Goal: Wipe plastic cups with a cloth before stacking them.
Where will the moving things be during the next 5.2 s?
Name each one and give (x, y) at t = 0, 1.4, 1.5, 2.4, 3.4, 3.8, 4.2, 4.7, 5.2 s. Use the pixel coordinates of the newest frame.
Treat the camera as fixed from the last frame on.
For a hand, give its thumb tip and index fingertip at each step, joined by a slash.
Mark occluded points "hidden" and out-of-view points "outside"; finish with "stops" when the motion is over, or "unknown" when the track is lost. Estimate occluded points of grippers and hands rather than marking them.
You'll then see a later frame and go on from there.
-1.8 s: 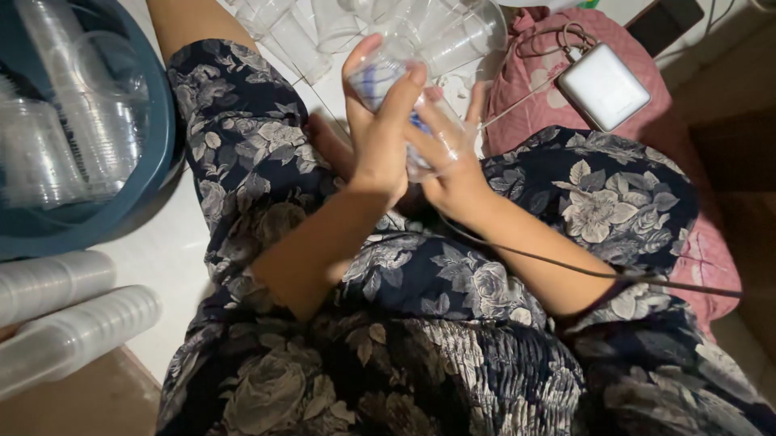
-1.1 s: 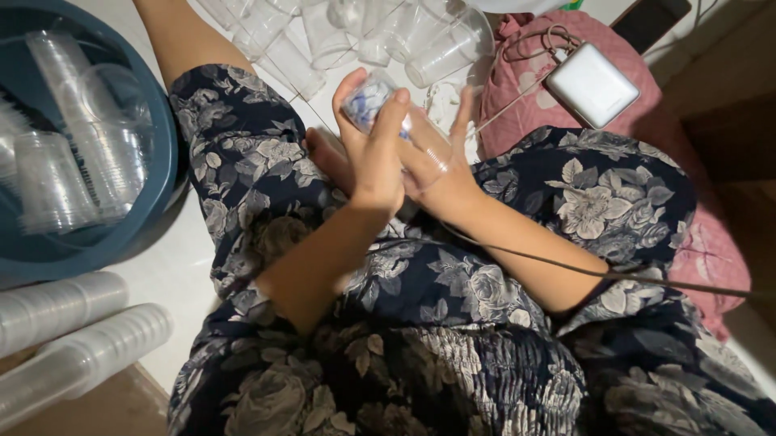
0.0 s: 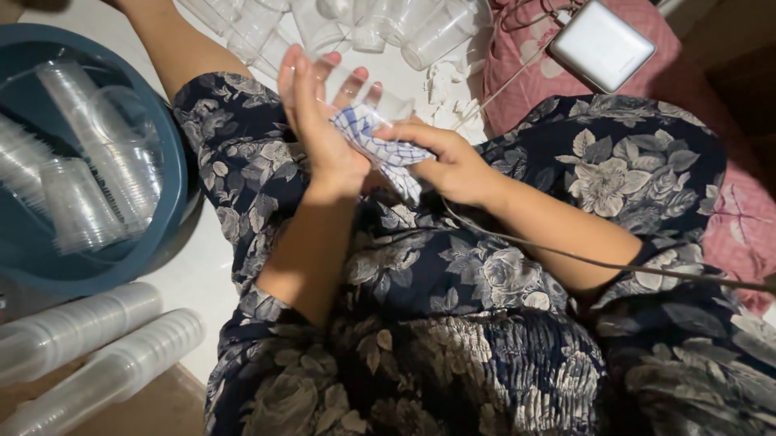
blue-and-white checked cloth: (386, 150) (388, 146) (392, 150) (409, 112) (425, 133) (402, 139) (433, 111) (422, 117) (436, 180)
clear plastic cup: (358, 99) (376, 124) (370, 124) (393, 138) (369, 131) (374, 136) (402, 148) (398, 149) (339, 104)
left hand: (302, 64)/(297, 45) (360, 84)/(345, 76) (343, 80)/(330, 72) (423, 138)/(391, 92) (357, 103)/(355, 67) (349, 94)/(349, 66) (357, 81)/(377, 67) (337, 102)/(362, 70) (256, 82)/(280, 73)
right hand: (412, 169)/(380, 139) (404, 171)/(376, 126) (403, 169)/(373, 129) (414, 141)/(417, 111) (448, 148)/(425, 132) (423, 170)/(402, 157) (451, 137)/(436, 103) (440, 138)/(424, 102) (436, 173)/(416, 160)

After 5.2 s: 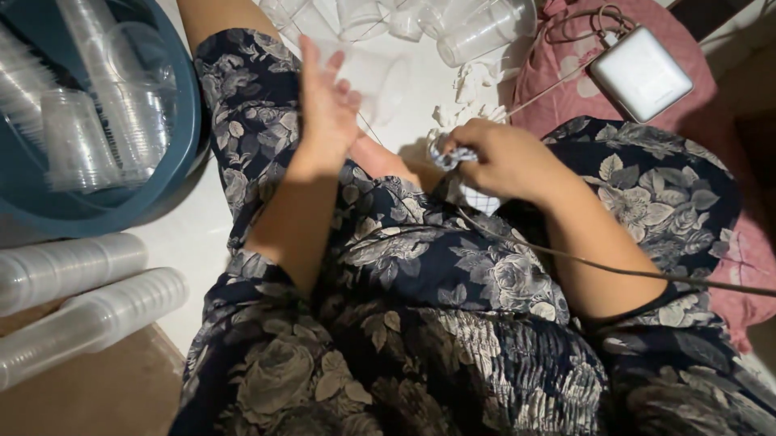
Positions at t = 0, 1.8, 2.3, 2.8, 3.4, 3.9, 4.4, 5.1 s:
blue-and-white checked cloth: (463, 173) (458, 139) (453, 144) (448, 144) (454, 113) (445, 193) (421, 146) (405, 148)
clear plastic cup: (370, 82) (371, 64) (371, 64) (371, 64) (371, 64) (371, 64) hidden hidden
clear plastic cup: hidden hidden hidden hidden (283, 128) (385, 209) (375, 84) (386, 89)
right hand: (466, 166)/(447, 151) (477, 109)/(468, 92) (468, 116)/(460, 99) (460, 116)/(454, 99) (467, 97)/(469, 67) (431, 185)/(416, 177) (428, 127)/(403, 95) (385, 148)/(373, 110)

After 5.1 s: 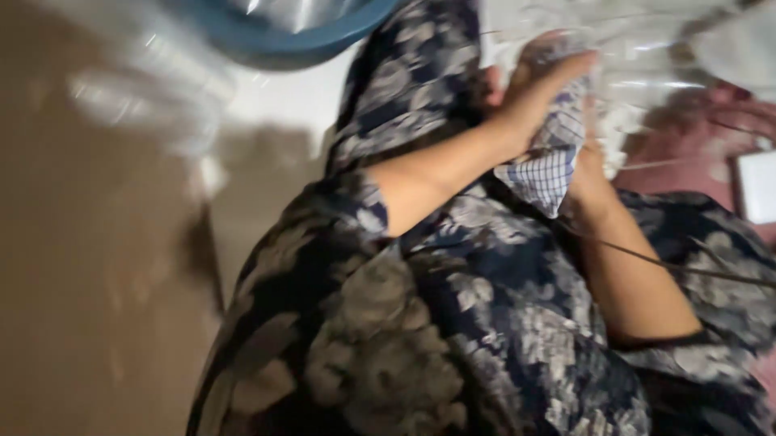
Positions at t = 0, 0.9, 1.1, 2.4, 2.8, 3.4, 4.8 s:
blue-and-white checked cloth: (552, 145) (527, 140) (535, 140) (641, 114) (584, 140) (672, 108) (517, 200)
clear plastic cup: (563, 79) (555, 99) (544, 53) (566, 108) (563, 67) (558, 88) (569, 70)
left hand: (585, 66)/(572, 39) (589, 70)/(550, 50) (570, 23)/(546, 0) (597, 34)/(573, 1) (603, 34)/outside (589, 116)/(639, 23) unknown
right hand: (536, 134)/(542, 92) (537, 139)/(544, 101) (549, 154)/(557, 108) (605, 128)/(647, 100) (598, 128)/(598, 113) (630, 146)/(687, 103) (520, 210)/(511, 181)

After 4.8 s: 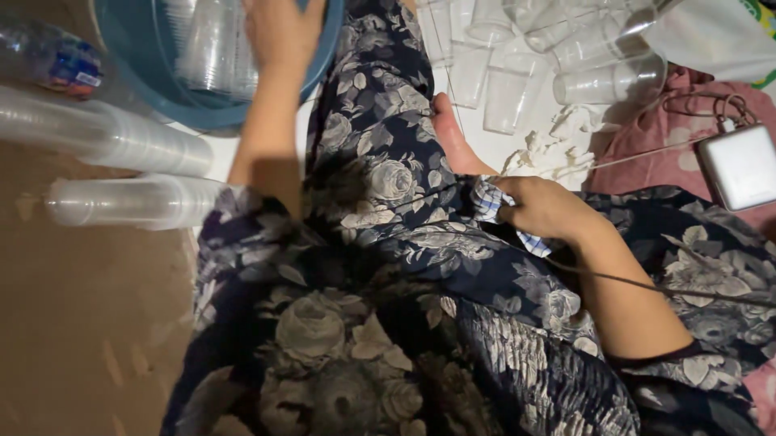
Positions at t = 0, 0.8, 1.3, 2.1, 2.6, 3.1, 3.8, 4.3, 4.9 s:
blue-and-white checked cloth: (500, 208) (511, 192) (532, 161) (522, 164) (510, 138) (493, 147) (495, 125) (495, 148) (501, 147)
clear plastic cup: hidden (252, 29) (343, 51) (493, 72) (513, 122) (482, 76) (508, 130) (516, 126) (491, 84)
right hand: (504, 218)/(492, 192) (504, 197)/(498, 173) (549, 147)/(562, 120) (547, 152)/(539, 125) (512, 164)/(509, 131) (509, 161)/(514, 127) (489, 168)/(495, 131) (496, 163)/(499, 125) (513, 179)/(509, 140)

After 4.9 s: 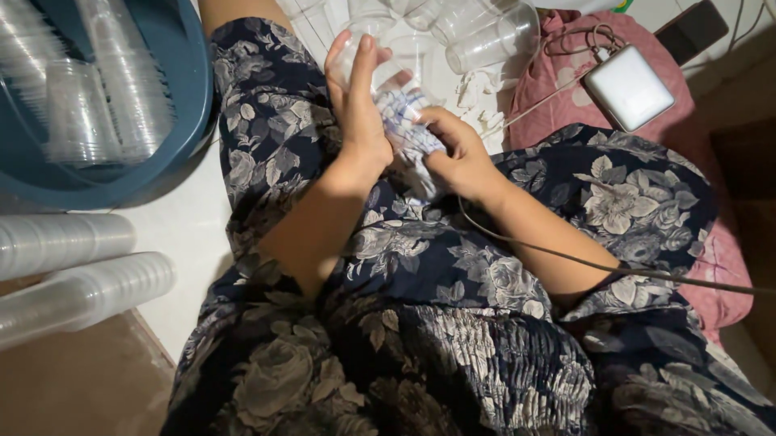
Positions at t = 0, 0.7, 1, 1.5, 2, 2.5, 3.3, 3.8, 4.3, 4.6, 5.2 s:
blue-and-white checked cloth: (410, 131) (460, 150) (427, 123) (472, 109) (502, 96) (506, 64) (537, 69) (419, 107) (384, 189) (380, 201) (449, 163)
clear plastic cup: (376, 73) (364, 80) (379, 81) (405, 107) (418, 99) (416, 112) (393, 4) hidden hidden hidden hidden
short stack of clear cups: (80, 113) (80, 113) (80, 113) (80, 113) (80, 113) (80, 113) (80, 113) (80, 113) (80, 113) (67, 107) (343, 113)
left hand: (366, 44)/(347, 34) (344, 47)/(322, 18) (382, 64)/(355, 33) (369, 67)/(385, 33) (444, 121)/(418, 57) (440, 129)/(420, 76) (415, 6)/outside (435, 110)/(464, 104) (74, 110)/outside (97, 122)/(8, 94) (347, 118)/(381, 112)
right hand: (432, 159)/(415, 122) (471, 144)/(460, 117) (449, 151)/(435, 133) (486, 124)/(470, 107) (506, 108)/(497, 86) (498, 112)/(490, 87) (565, 58)/(563, 37) (461, 110)/(454, 82) (419, 166)/(400, 147) (418, 192)/(390, 165) (396, 167)/(397, 133)

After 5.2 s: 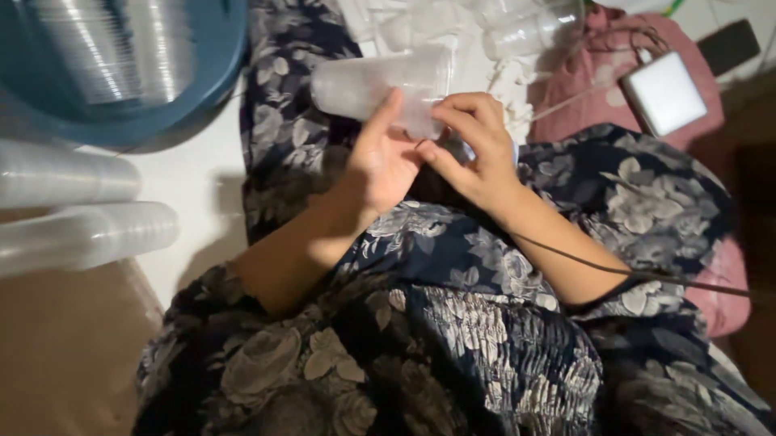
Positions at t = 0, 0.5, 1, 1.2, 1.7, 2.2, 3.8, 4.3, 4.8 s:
short stack of clear cups: (382, 87) (382, 93) (331, 83) (275, 77) (113, 91) (114, 88) (98, 99) (79, 98) (93, 85)
clear plastic cup: hidden hidden hidden hidden outside hidden hidden (185, 28) hidden
left hand: (385, 92)/(418, 92) (404, 97)/(413, 82) (356, 91)/(358, 75) (284, 83)/(291, 60) (116, 89)/(95, 69) (152, 74)/(108, 50) (150, 80)/(116, 60) (105, 85)/(68, 80) (139, 80)/(101, 50)
right hand: (426, 149)/(433, 115) (440, 134)/(436, 123) (420, 123)/(411, 110) (384, 83)/(376, 77) outside (200, 21)/(198, 34) (183, 34)/(181, 45) unknown

